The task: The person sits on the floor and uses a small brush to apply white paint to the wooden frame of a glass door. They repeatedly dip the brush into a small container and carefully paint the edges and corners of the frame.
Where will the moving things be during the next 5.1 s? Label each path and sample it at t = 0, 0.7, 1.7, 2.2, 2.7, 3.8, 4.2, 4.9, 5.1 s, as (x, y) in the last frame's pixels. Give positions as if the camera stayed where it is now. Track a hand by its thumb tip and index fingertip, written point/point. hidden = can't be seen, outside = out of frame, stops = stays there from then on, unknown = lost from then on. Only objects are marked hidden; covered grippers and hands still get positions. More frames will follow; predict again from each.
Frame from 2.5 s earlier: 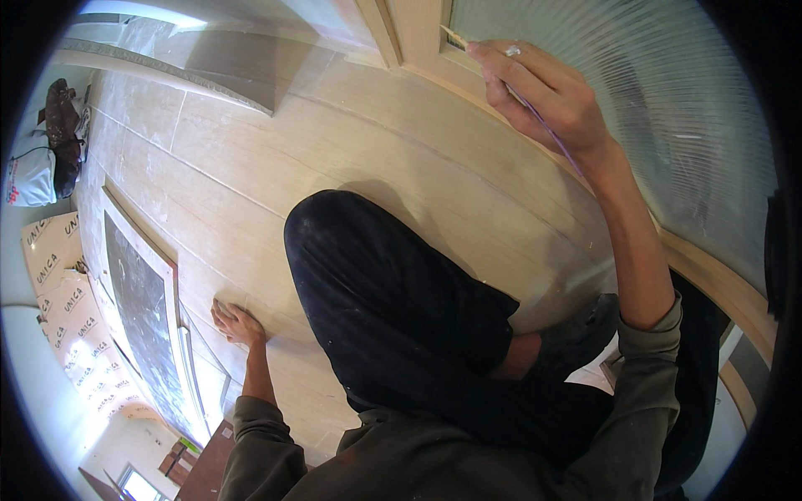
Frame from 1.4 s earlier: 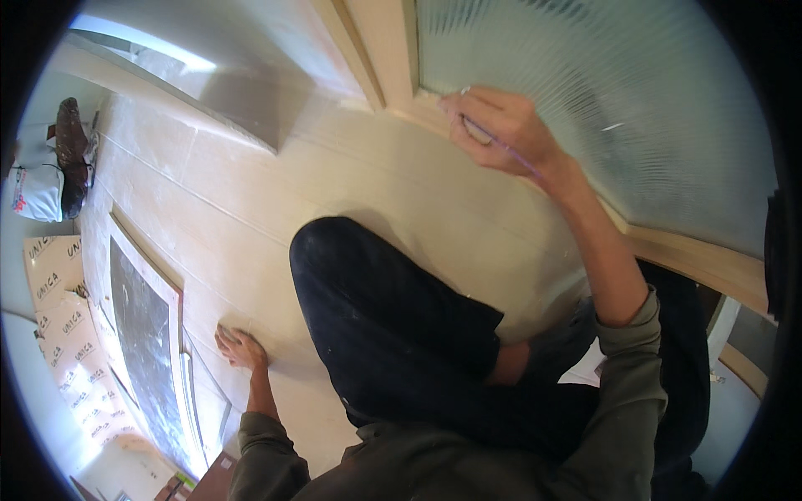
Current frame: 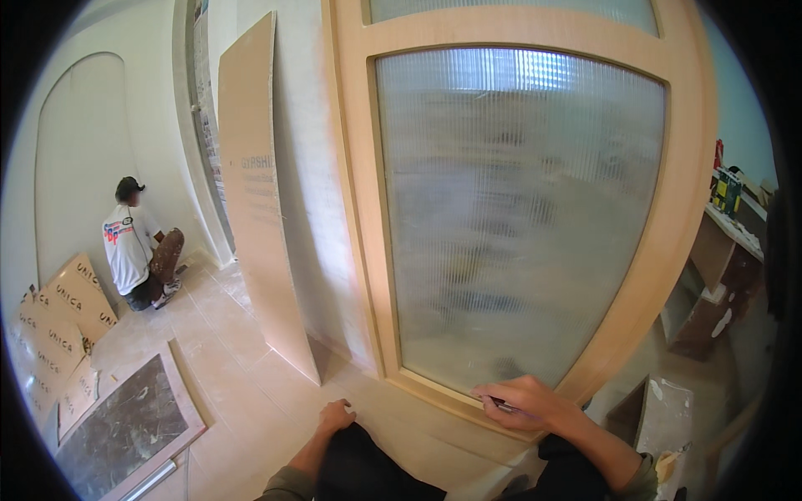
thin purple-handled paintbrush: (497, 402) (708, 395) (680, 465) (682, 465) (697, 446) (683, 473) stops
left hand: (355, 415)/(349, 406) (346, 411)/(339, 407) (331, 404)/(325, 400) (332, 405)/(326, 401) (339, 409)/(333, 406) (332, 405)/(326, 402) stops
right hand: (490, 404)/(477, 396) (701, 381)/(696, 373) (669, 464)/(670, 465) (670, 466)/(670, 466) (687, 438)/(684, 434) (675, 469)/(674, 466) (676, 467)/(675, 465) stops

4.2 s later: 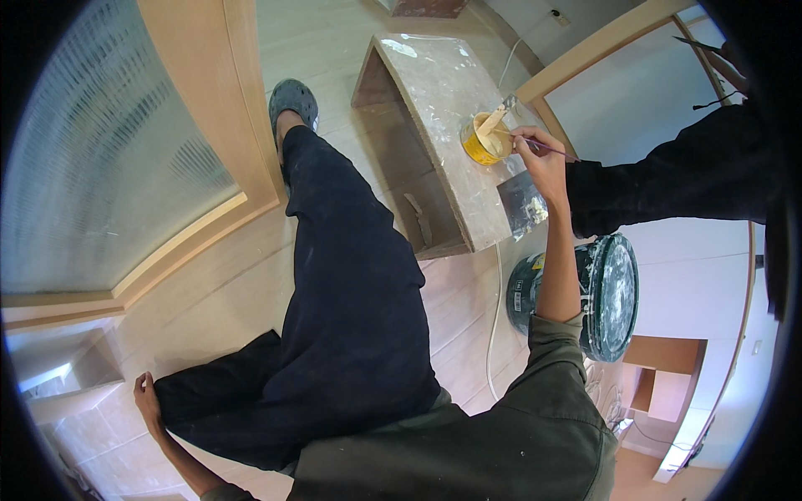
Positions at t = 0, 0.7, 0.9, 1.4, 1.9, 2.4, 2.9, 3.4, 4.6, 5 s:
thin purple-handled paintbrush: (536, 143) (534, 140) (536, 142) (529, 144) (528, 143) (559, 133) (175, 179) (133, 277) (144, 275) (143, 275)
left hand: (146, 372)/(145, 373) (145, 372)/(145, 375) (145, 370)/(145, 375) (144, 371)/(144, 375) (143, 371)/(144, 376) (148, 369)/(148, 371) (161, 410)/(160, 408) (198, 467)/(194, 475) (200, 472)/(195, 478) unknown
right hand: (517, 139)/(512, 136) (518, 132)/(514, 132) (520, 134)/(515, 132) (513, 143)/(508, 139) (511, 142)/(507, 140) (545, 127)/(537, 121) (182, 202)/(164, 193) (129, 291)/(122, 291) (139, 280)/(128, 285) (138, 280)/(127, 284)

